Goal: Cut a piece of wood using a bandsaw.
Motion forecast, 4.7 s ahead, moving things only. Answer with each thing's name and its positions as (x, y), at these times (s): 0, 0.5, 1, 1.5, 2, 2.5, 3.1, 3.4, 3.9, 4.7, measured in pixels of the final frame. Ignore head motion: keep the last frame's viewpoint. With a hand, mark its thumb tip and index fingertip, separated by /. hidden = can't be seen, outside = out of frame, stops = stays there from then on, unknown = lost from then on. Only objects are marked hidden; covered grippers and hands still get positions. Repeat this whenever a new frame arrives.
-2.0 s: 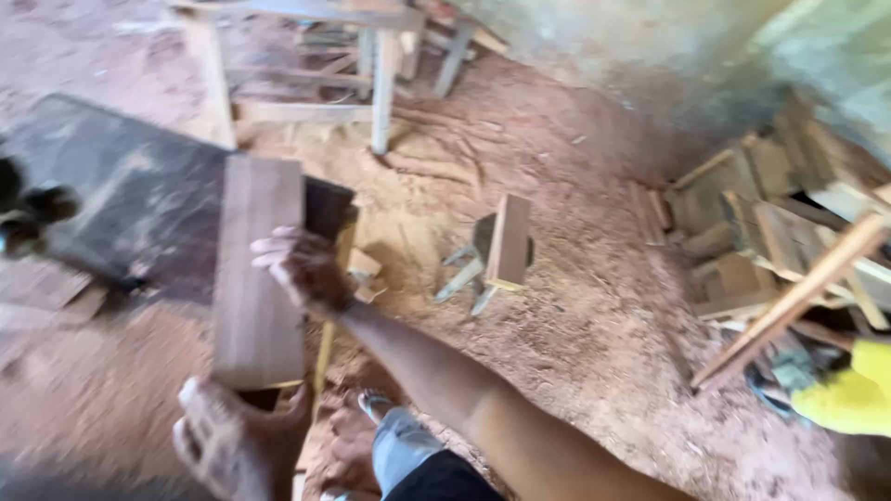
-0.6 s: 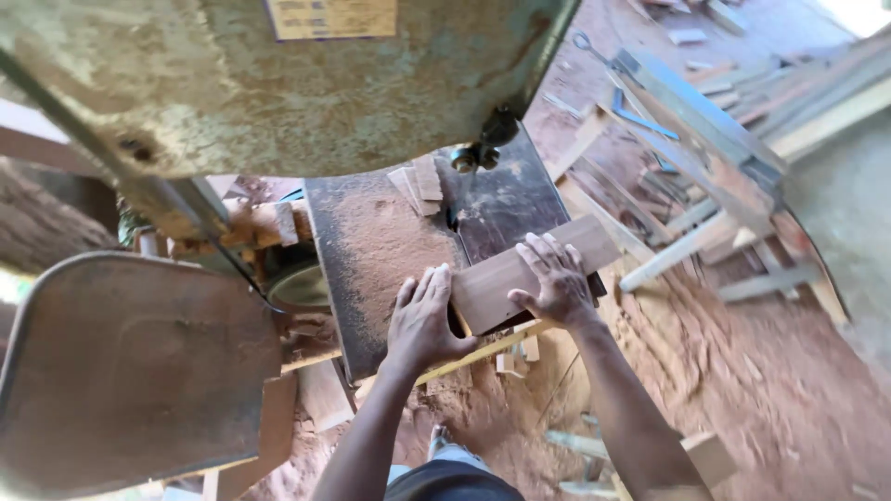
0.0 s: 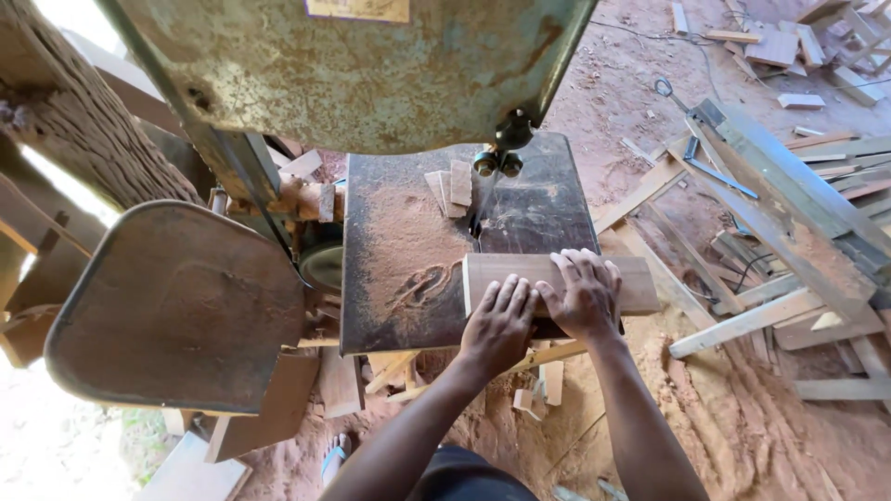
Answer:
rectangular wooden board: (560, 285) (569, 269) (570, 261) (570, 260) (570, 260) (569, 258) (570, 258) (568, 258) stops
left hand: (532, 323)/(534, 289) (543, 281)/(539, 258) (553, 281)/(546, 251) (559, 286)/(544, 251) (560, 287)/(544, 249) (560, 284)/(544, 249) stops
right hand: (542, 286)/(555, 256) (550, 270)/(562, 239) (553, 264)/(563, 235) (553, 261)/(562, 231) stops

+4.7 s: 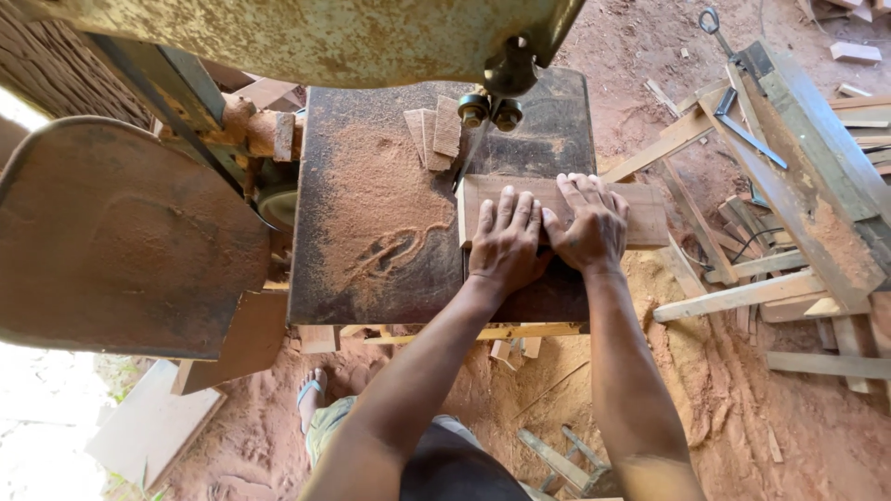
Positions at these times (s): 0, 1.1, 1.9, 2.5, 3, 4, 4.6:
rectangular wooden board: (562, 213) (559, 209) (556, 204) (556, 204) (552, 201) stops
left hand: (547, 242)/(536, 200) (537, 228)/(538, 193) (531, 233)/(532, 190) (531, 233)/(532, 187) (529, 232)/(529, 185) (533, 229)/(527, 182) (533, 225)/(525, 180)
right hand: (545, 214)/(561, 178) (546, 208)/(562, 174) (546, 206)/(560, 172) (545, 202)/(559, 169) stops

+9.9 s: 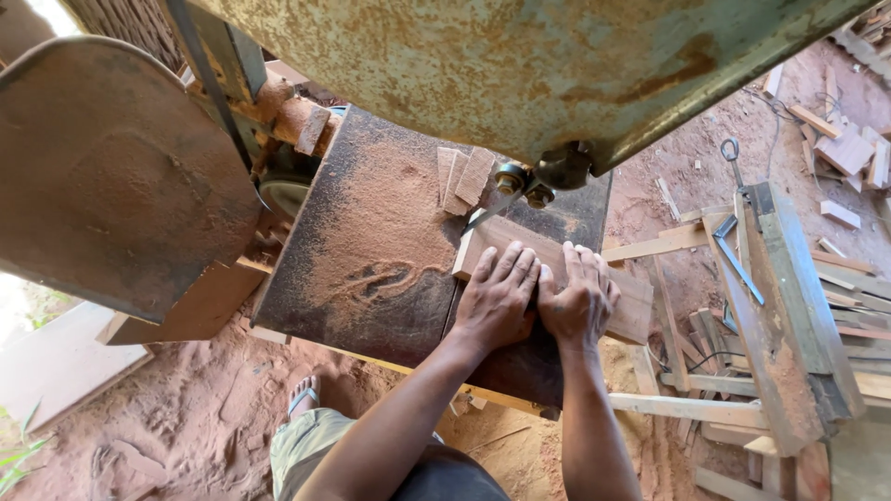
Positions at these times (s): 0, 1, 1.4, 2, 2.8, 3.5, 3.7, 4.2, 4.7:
left hand: (526, 310)/(537, 259) (529, 305)/(538, 258) (530, 302)/(537, 255) (529, 300)/(537, 253) (528, 290)/(533, 246) stops
right hand: (544, 270)/(568, 245) (545, 270)/(569, 244) (544, 267)/(569, 242) (546, 264)/(568, 241) (543, 256)/(564, 233) stops

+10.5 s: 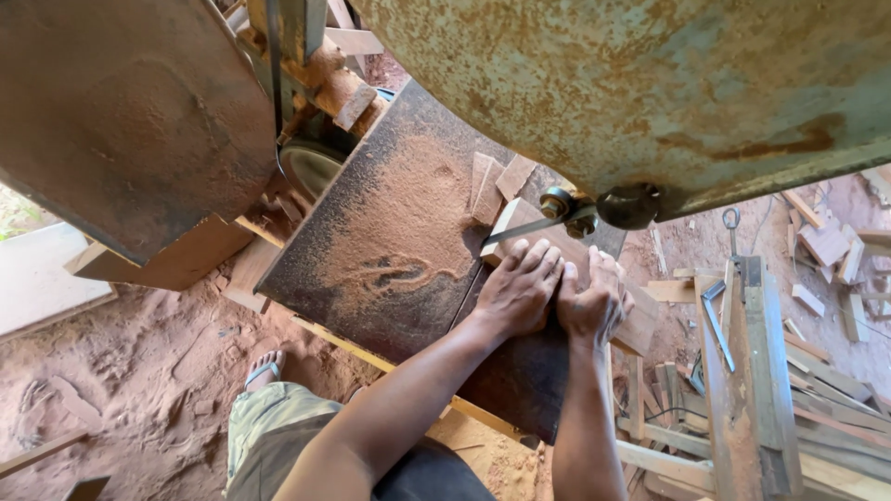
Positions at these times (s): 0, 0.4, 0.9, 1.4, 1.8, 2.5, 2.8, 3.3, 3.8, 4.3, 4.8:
rectangular wooden board: (572, 277) (568, 277) (569, 276) (568, 277) (569, 277) (567, 276) (568, 275) (568, 275) (570, 272) (572, 273) (558, 338)
left hand: (541, 303)/(559, 259) (539, 301)/(557, 258) (539, 299)/(557, 258) (541, 298)/(558, 258) (541, 296)/(559, 258) (538, 299)/(558, 254) (537, 298)/(557, 255) (538, 298)/(558, 254) (538, 294)/(559, 254) (540, 293)/(560, 255) (515, 356)/(540, 318)
right hand: (568, 270)/(592, 251) (566, 268)/(590, 250) (567, 267)/(589, 249) (567, 268)/(590, 251) (568, 267)/(591, 251) (567, 266)/(591, 247) (567, 266)/(591, 249) (569, 266)/(591, 249) (569, 264)/(592, 247) (572, 265)/(594, 248) (550, 329)/(579, 306)

